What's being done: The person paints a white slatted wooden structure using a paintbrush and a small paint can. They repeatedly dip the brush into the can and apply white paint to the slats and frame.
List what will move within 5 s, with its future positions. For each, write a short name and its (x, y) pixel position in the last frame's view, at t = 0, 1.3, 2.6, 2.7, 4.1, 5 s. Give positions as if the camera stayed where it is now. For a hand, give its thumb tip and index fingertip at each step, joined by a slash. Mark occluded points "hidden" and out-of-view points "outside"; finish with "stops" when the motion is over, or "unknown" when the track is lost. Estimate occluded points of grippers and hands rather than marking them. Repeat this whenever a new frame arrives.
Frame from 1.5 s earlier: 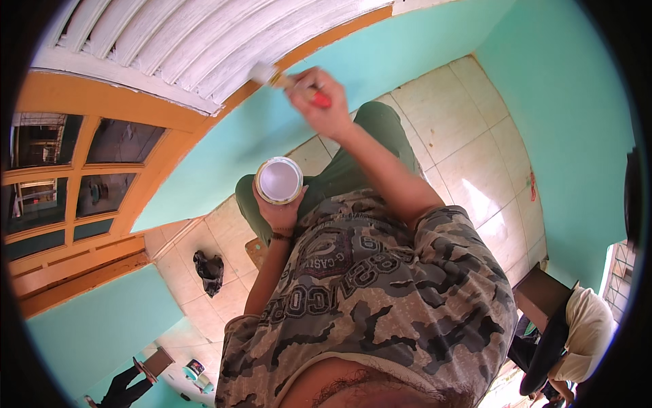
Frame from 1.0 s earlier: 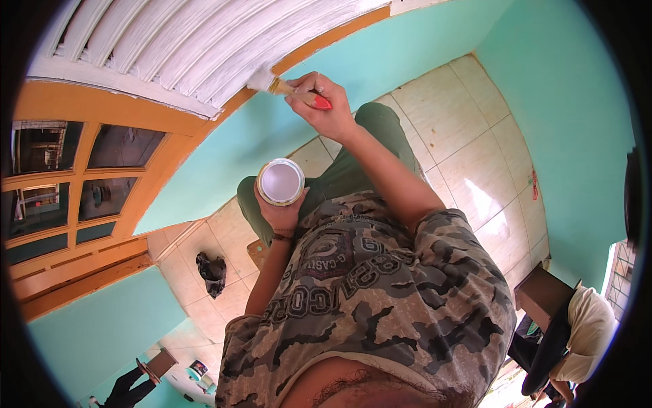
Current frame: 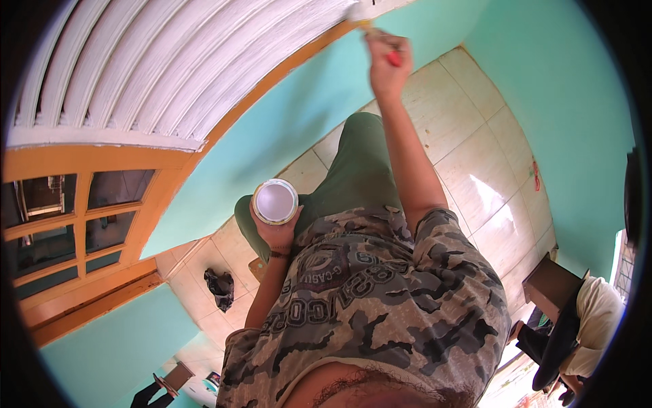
small can of white paint: (275, 201) (267, 208) (267, 207) (267, 207) (253, 206) (255, 206)
paintbrush with red-tipped wooden handle: (375, 36) (353, 44) (291, 77) (280, 86) (366, 36) (372, 47)
right hand: (368, 38)/(380, 40) (350, 47)/(362, 49) (285, 80)/(298, 80) (278, 90)/(292, 89) (347, 36)/(354, 38) (343, 37)/(350, 40)

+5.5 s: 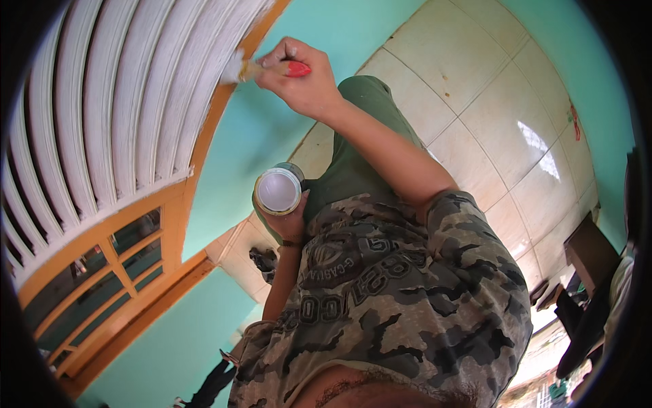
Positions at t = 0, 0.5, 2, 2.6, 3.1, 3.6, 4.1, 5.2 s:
small can of white paint: (279, 190) (302, 173) (311, 157) (306, 157) (307, 155) (304, 156) stops
paintbrush with red-tipped wooden handle: (264, 69) (302, 173) (307, 154) (293, 163) (304, 162) (300, 154) (293, 158) (295, 150)
left hand: (307, 193)/(260, 186) (326, 177)/(275, 172) (326, 159)/(282, 159) (323, 160)/(278, 161) (324, 161)/(279, 160) (322, 162)/(277, 163) stops
right hand: (263, 74)/(277, 65) (303, 176)/(299, 168) (306, 161)/(305, 149) (297, 164)/(293, 161) (305, 152)/(305, 164) (305, 156)/(301, 152) (299, 160)/(293, 155) (293, 155)/(298, 142)

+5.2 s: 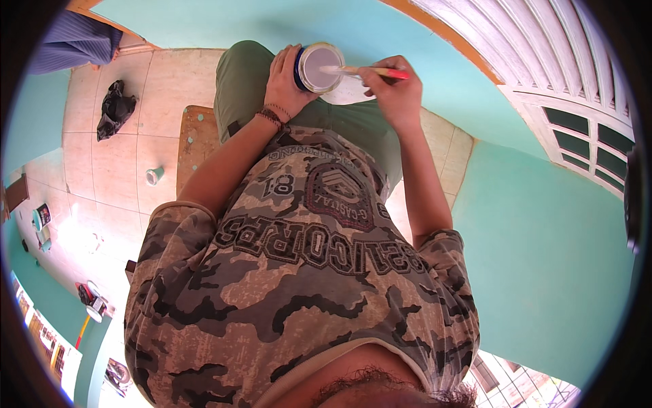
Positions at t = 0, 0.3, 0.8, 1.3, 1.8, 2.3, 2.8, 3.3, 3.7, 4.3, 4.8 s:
small can of white paint: (318, 67) (320, 70) (315, 67) (320, 71) (316, 68) (315, 66) (305, 64) (295, 61) (288, 61) (291, 60) (298, 61)
paintbrush with red-tipped wooden handle: (363, 71) (358, 89) (370, 78) (353, 98) (353, 95) (367, 87) (355, 83) (395, 85) (500, 112) (505, 106) (500, 92)
left hand: (319, 90)/(298, 46) (320, 91)/(300, 46) (320, 88)/(296, 45) (321, 90)/(299, 48) (320, 91)/(296, 48) (319, 86)/(294, 46) (315, 86)/(287, 46) (308, 85)/(277, 44) (305, 86)/(272, 43) (304, 88)/(276, 41) (309, 89)/(283, 41)
right hand: (359, 71)/(373, 72) (352, 91)/(364, 86) (371, 82)/(381, 77) (366, 106)/(358, 102) (362, 103)/(360, 100) (364, 89)/(376, 84) (356, 82)/(364, 82) (406, 89)/(409, 93) (498, 116)/(498, 123) (500, 98)/(502, 107) (491, 86)/(494, 95)

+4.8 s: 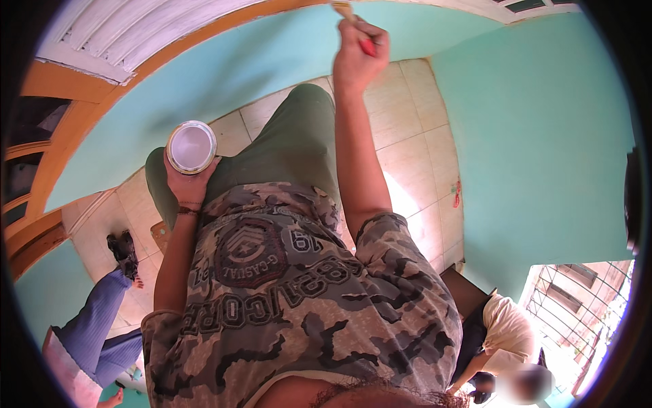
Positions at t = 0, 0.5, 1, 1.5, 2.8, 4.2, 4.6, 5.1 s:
small can of white paint: (192, 147) (196, 145) (200, 144) (203, 143) (206, 143) (218, 138) stops
paintbrush with red-tipped wooden handle: (351, 20) (313, 19) (279, 34) (266, 39) (309, 32) (307, 34) (226, 56) (233, 59)
left hand: (216, 160)/(172, 142) (220, 158)/(176, 140) (223, 156)/(179, 140) (227, 155)/(183, 139) (232, 153)/(184, 142) (244, 147)/(194, 138) unknown
right hand: (337, 24)/(350, 28) (305, 26)/(318, 27) (275, 36)/(286, 35) (256, 41)/(269, 40) (300, 32)/(315, 34) (302, 30)/(318, 37) (221, 63)/(236, 58) (234, 68)/(246, 64)

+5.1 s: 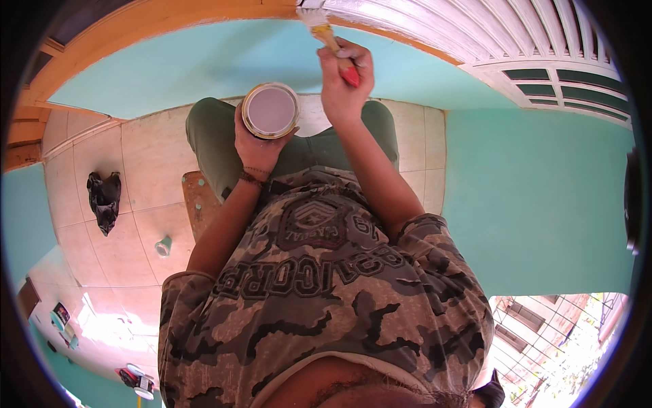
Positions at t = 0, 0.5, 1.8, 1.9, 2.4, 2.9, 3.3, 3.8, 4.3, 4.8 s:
small can of white paint: (270, 110) (269, 110) (258, 111) (265, 107) (289, 98) (268, 106) (269, 107) (280, 109) (286, 105) (286, 104)
paintbrush with red-tipped wooden handle: (332, 45) (360, 48) (351, 63) (357, 72) (348, 86) (292, 105) (292, 102) (315, 96) (310, 83) (337, 68)
left hand: (294, 128)/(246, 101) (294, 129)/(245, 102) (280, 129)/(234, 101) (284, 126)/(240, 94) (299, 118)/(260, 73) (281, 123)/(241, 81) (282, 126)/(242, 84) (284, 130)/(254, 87) (286, 129)/(263, 84) (285, 127)/(263, 83)
right hand: (328, 53)/(343, 55) (344, 50)/(361, 54) (360, 74)/(376, 68) (375, 85)/(385, 81) (344, 87)/(353, 81) (288, 112)/(294, 98) (288, 110)/(295, 97) (311, 106)/(320, 97) (301, 85)/(310, 76) (324, 70)/(336, 60)

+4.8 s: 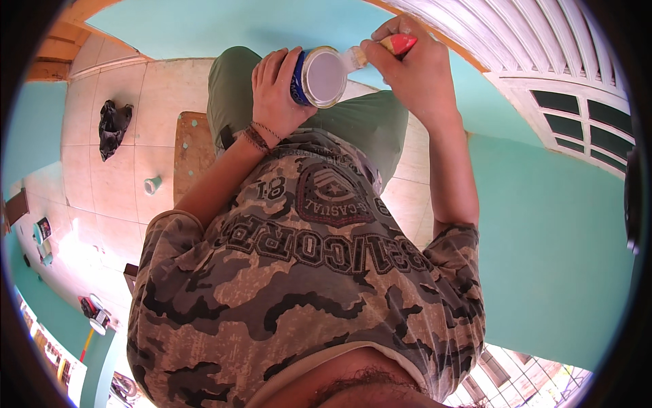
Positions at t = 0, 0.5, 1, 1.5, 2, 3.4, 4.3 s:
small can of white paint: (319, 76) (318, 74) (294, 75) (319, 82) (334, 112) (459, 114) (473, 117)
paintbrush with red-tipped wooden handle: (377, 50) (381, 71) (346, 79) (468, 131) (488, 163) (516, 179) (512, 200)
left hand: (311, 100)/(302, 49) (316, 96)/(299, 46) (303, 102)/(276, 53) (322, 122)/(314, 51) (316, 154)/(349, 76) (427, 142)/(473, 88) (445, 147)/(485, 93)
right hand: (364, 48)/(379, 42) (380, 77)/(382, 69) (365, 71)/(366, 75) (473, 158)/(471, 153) (483, 188)/(484, 184) (509, 184)/(518, 179) (520, 203)/(519, 204)

